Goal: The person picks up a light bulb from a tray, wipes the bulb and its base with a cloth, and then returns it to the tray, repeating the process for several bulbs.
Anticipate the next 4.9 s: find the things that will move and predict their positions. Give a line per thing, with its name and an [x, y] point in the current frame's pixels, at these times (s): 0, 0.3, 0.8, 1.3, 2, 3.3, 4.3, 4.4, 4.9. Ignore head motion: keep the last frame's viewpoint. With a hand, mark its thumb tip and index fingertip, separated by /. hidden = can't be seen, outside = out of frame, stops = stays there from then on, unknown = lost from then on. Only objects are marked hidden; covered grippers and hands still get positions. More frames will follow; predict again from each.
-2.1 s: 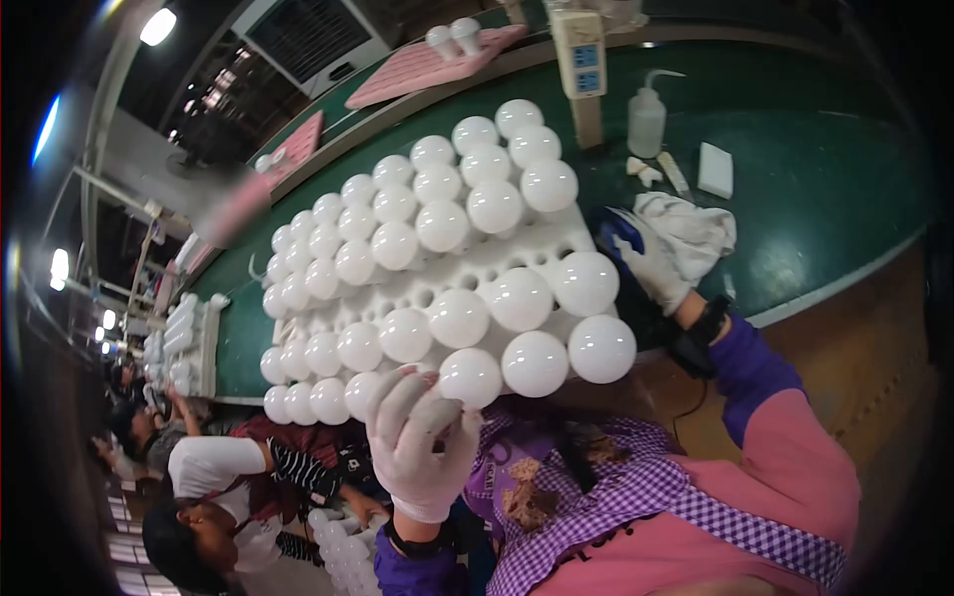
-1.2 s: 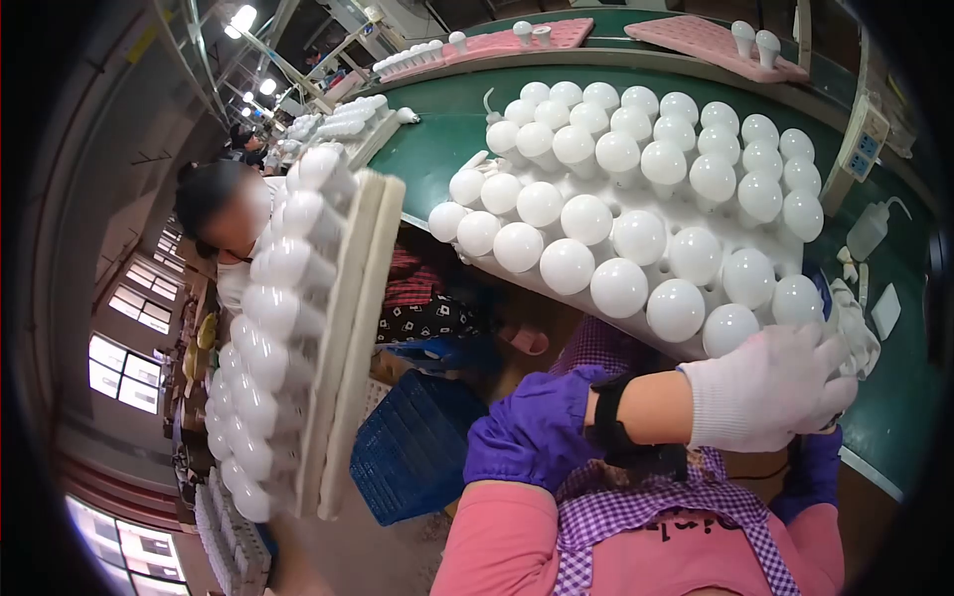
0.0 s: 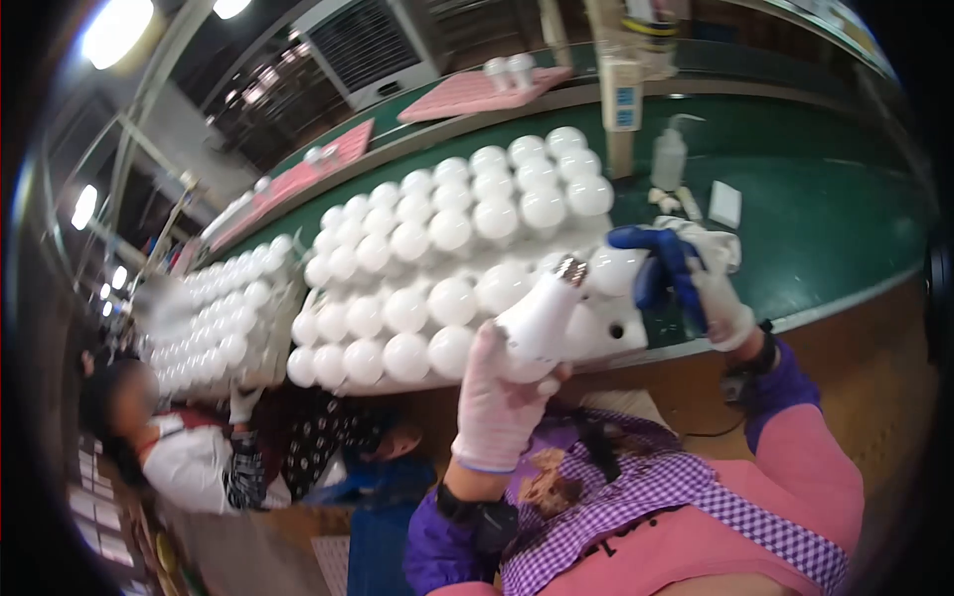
white LED bulb: [540, 320] [558, 308] [550, 295] [524, 273] [502, 269] [525, 264] [533, 250] [531, 250] [529, 266]
left hand: [479, 322]/[533, 312] [497, 301]/[553, 296] [464, 283]/[552, 277] [519, 312]/[491, 241] [496, 308]/[485, 247] [462, 239]/[492, 223] [474, 246]/[495, 221] [476, 244]/[495, 221] [538, 279]/[496, 233]
right hand: [671, 233]/[633, 234] [664, 221]/[609, 242] [581, 270]/[559, 244] [555, 279]/[528, 227] [516, 280]/[503, 221] [560, 280]/[567, 238] [548, 262]/[553, 211] [548, 262]/[551, 210] [654, 184]/[646, 160]

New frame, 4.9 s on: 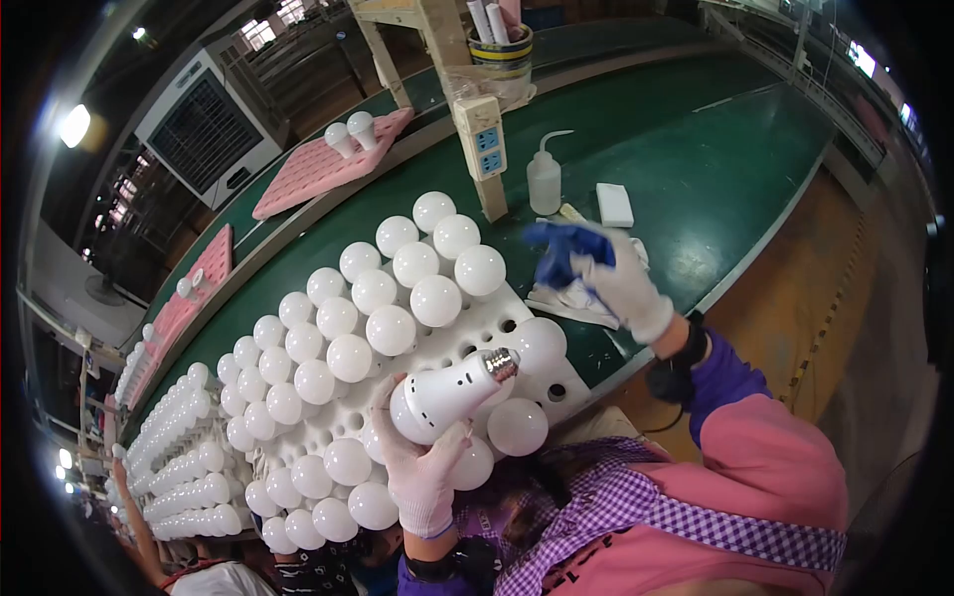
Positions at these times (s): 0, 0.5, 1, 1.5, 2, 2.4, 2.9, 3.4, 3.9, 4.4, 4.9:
white LED bulb: [447, 395] [460, 398] [470, 386] [447, 398] [447, 399] [452, 398] [460, 394] [416, 391] [403, 388] [460, 376] [458, 380]
white cloth: [574, 298] [574, 298] [574, 298] [574, 298] [574, 298] [574, 298] [574, 298] [574, 298] [574, 298] [578, 278] [488, 407]
small white sponge piece: [546, 243] [542, 251] [537, 263] hidden hidden hidden [463, 293] [469, 247] [515, 245] [544, 244] [544, 244]
left hand: [468, 421]/[400, 374] [475, 430]/[408, 378] [492, 412]/[426, 363] [492, 417]/[421, 370] [494, 418]/[419, 372] [493, 413]/[418, 370] [493, 431]/[406, 370] [426, 434]/[393, 373] [370, 410]/[403, 374] [479, 402]/[427, 356] [560, 428]/[537, 372]
right hand: [554, 265]/[536, 232] [546, 230]/[551, 220] [536, 244]/[525, 245] [484, 405]/[445, 380] [462, 390]/[434, 366] [460, 387]/[441, 361] [441, 325]/[430, 291] [477, 256]/[472, 232] [529, 243]/[526, 215] [612, 279]/[610, 257] [550, 407]/[507, 361]

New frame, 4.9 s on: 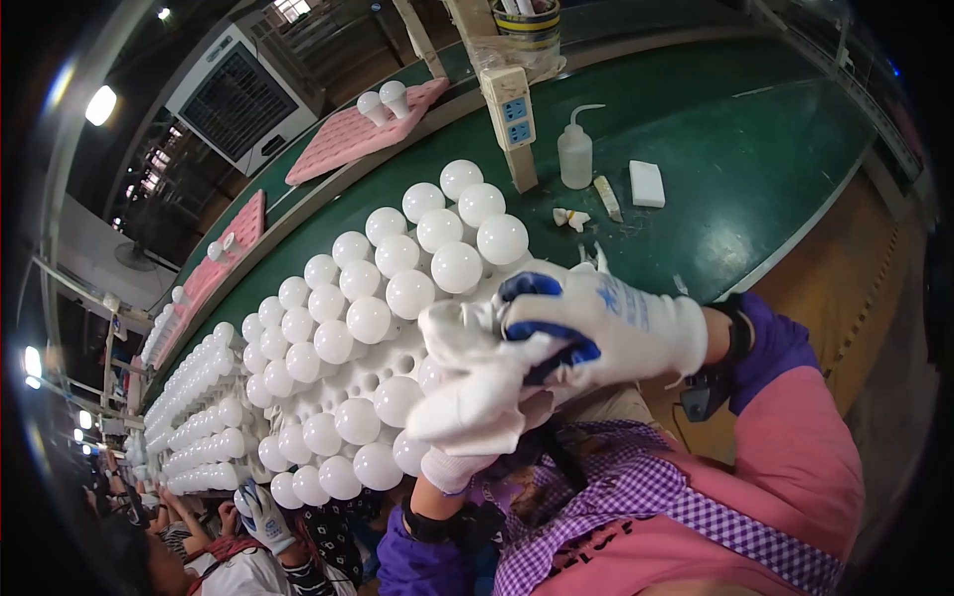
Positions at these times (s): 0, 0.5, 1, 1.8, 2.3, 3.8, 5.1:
white LED bulb: [467, 348] [465, 352] [484, 354] [485, 335] [445, 282] [287, 272] [287, 272]
white LED bulb: [525, 402] [525, 402] [525, 402] [525, 402] [525, 402] [450, 345] [445, 361]
white cloth: [474, 375] [551, 354] [505, 296] [604, 230] [590, 268] stops
left hand: [561, 407]/[542, 347] [466, 395]/[439, 336] [509, 380]/[459, 330] [489, 399]/[440, 320] [495, 390]/[412, 322] [426, 384]/[376, 335] [369, 408]/[376, 346]
right hand: [553, 384]/[512, 332] [520, 298]/[491, 262] [540, 326]/[519, 243] [610, 220]/[612, 181] [470, 226]/[450, 213] [473, 352]/[456, 324] [472, 407]/[448, 338]

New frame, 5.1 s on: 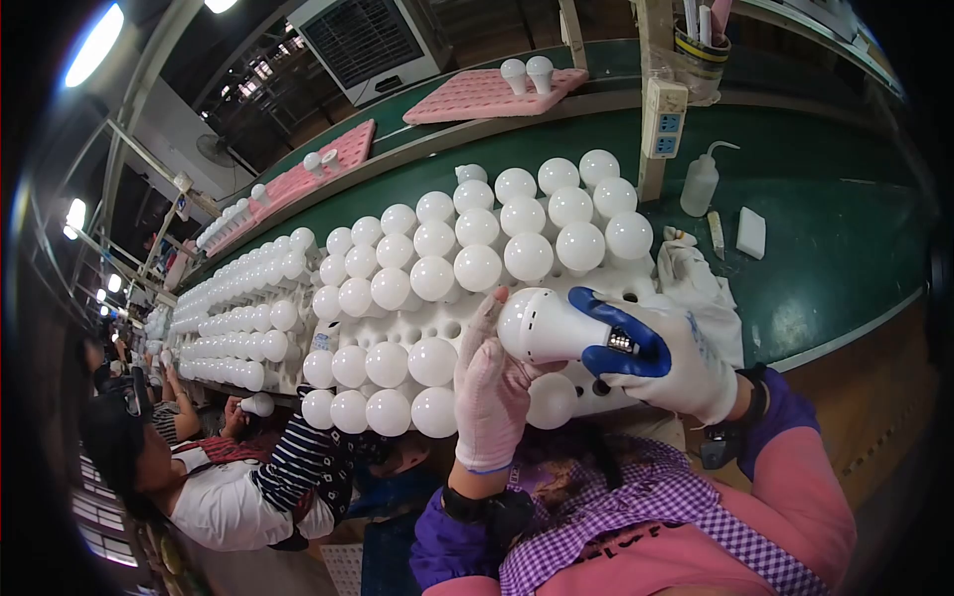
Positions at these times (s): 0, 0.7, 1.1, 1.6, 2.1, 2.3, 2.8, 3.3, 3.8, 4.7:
white LED bulb: [555, 328] [554, 331] [547, 320] [539, 348] [550, 335] [553, 335] [624, 349] [660, 372] [642, 383] [635, 385]
small white sponge piece: [680, 235] [680, 235] [680, 235] [680, 235] [680, 235] [680, 235] [680, 235] [680, 235] [680, 235] [715, 317]
left hand: [495, 344]/[504, 289] [496, 311]/[511, 292] [553, 359]/[492, 286] [523, 333]/[497, 303] [554, 363]/[511, 293] [576, 376]/[523, 301] [644, 392]/[587, 314] [677, 409]/[645, 345] [649, 412]/[626, 358] [641, 409]/[619, 355]
right hand: [591, 372]/[588, 301] [585, 360]/[574, 306] [592, 318]/[576, 302] [585, 336]/[565, 330] [608, 281]/[596, 301] [611, 283]/[608, 309] [687, 293]/[672, 315] [713, 340]/[694, 326] [695, 238]/[698, 223] [705, 343]/[704, 310]

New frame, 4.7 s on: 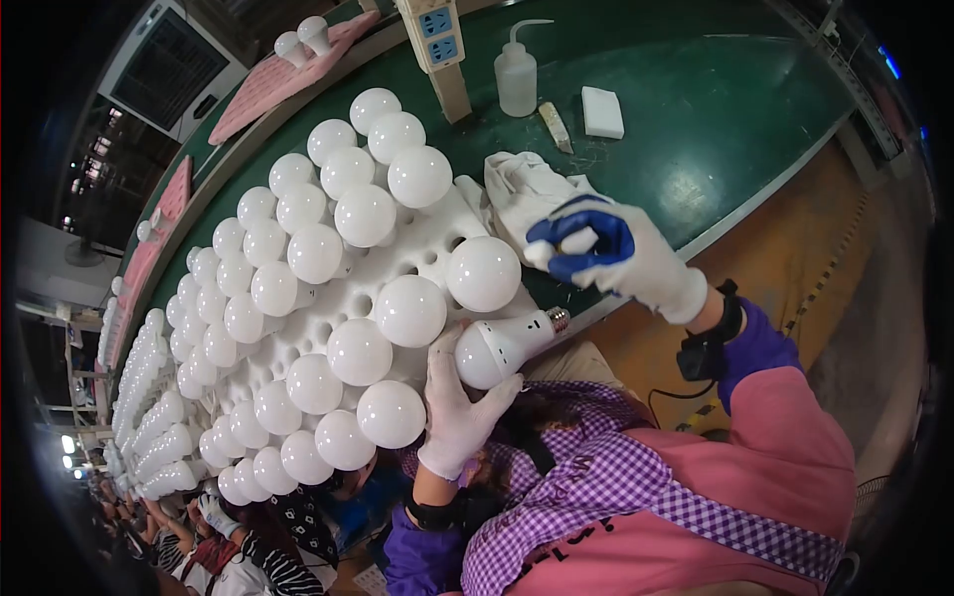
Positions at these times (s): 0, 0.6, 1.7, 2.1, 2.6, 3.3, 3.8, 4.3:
white LED bulb: [504, 346] [499, 366] [493, 386] [471, 346] [469, 341] [503, 352] [496, 348] [516, 360]
small white sponge piece: [563, 244] hidden [545, 320] [540, 354] [543, 354] [571, 316] [593, 295] [503, 136]
left hand: [515, 380]/[462, 325] [526, 401]/[467, 333] [425, 423]/[498, 363] [417, 384]/[479, 339] [430, 387]/[470, 337] [474, 404]/[471, 333] [518, 397]/[439, 346] [500, 405]/[480, 345]
right hand: [562, 281]/[547, 238] [535, 360]/[507, 349] [544, 348]/[513, 322] [526, 366]/[516, 329] [532, 358]/[519, 317] [557, 327]/[541, 290] [611, 305]/[602, 270] [513, 148]/[500, 118]

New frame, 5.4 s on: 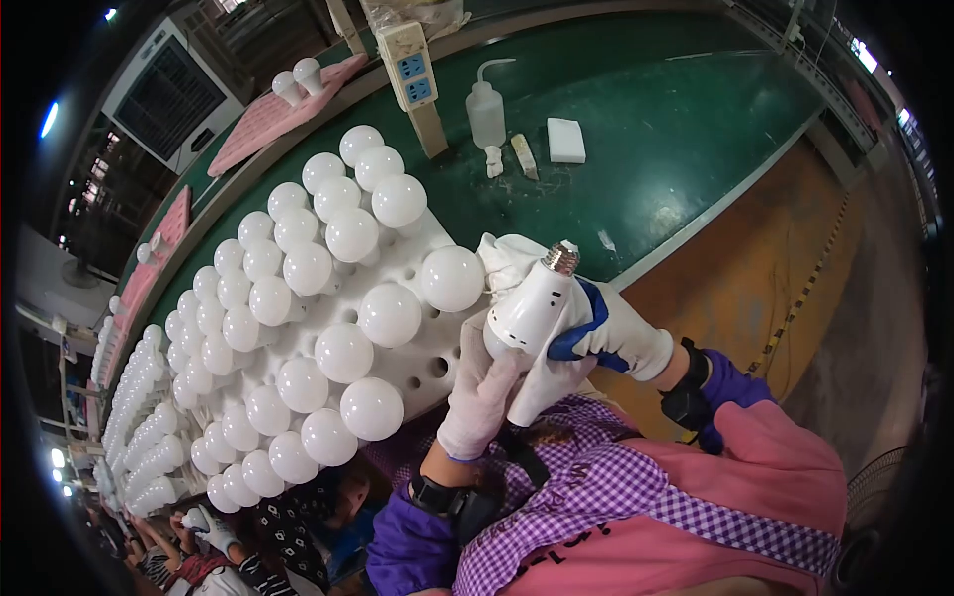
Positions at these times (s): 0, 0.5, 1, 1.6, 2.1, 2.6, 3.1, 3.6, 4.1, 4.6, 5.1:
white LED bulb: [528, 307] [537, 316] [532, 308] [535, 312] [529, 326] [521, 337] [518, 352] [496, 336] [493, 311] [541, 81] [447, 54]
white cloth: [540, 320] [551, 329] [555, 325] [541, 318] [544, 337] [544, 289] [543, 290] [550, 237] [514, 235] stops
left hand: [513, 348]/[501, 306] [479, 341]/[483, 310] [532, 364]/[478, 315] [506, 347]/[504, 315] [481, 340]/[502, 324] [514, 373]/[484, 324] [473, 353]/[508, 332] [486, 386]/[468, 318] [499, 349]/[466, 310] [470, 363]/[454, 339] [461, 322]/[415, 237]
right hand: [547, 354]/[524, 286] [552, 349]/[527, 284] [540, 342]/[516, 287] [538, 355]/[518, 290] [537, 355]/[516, 279] [555, 320]/[536, 263] [560, 329]/[539, 271] [583, 261]/[573, 223] [561, 261]/[543, 219] [572, 86]/[578, 59] [524, 217]/[494, 226]

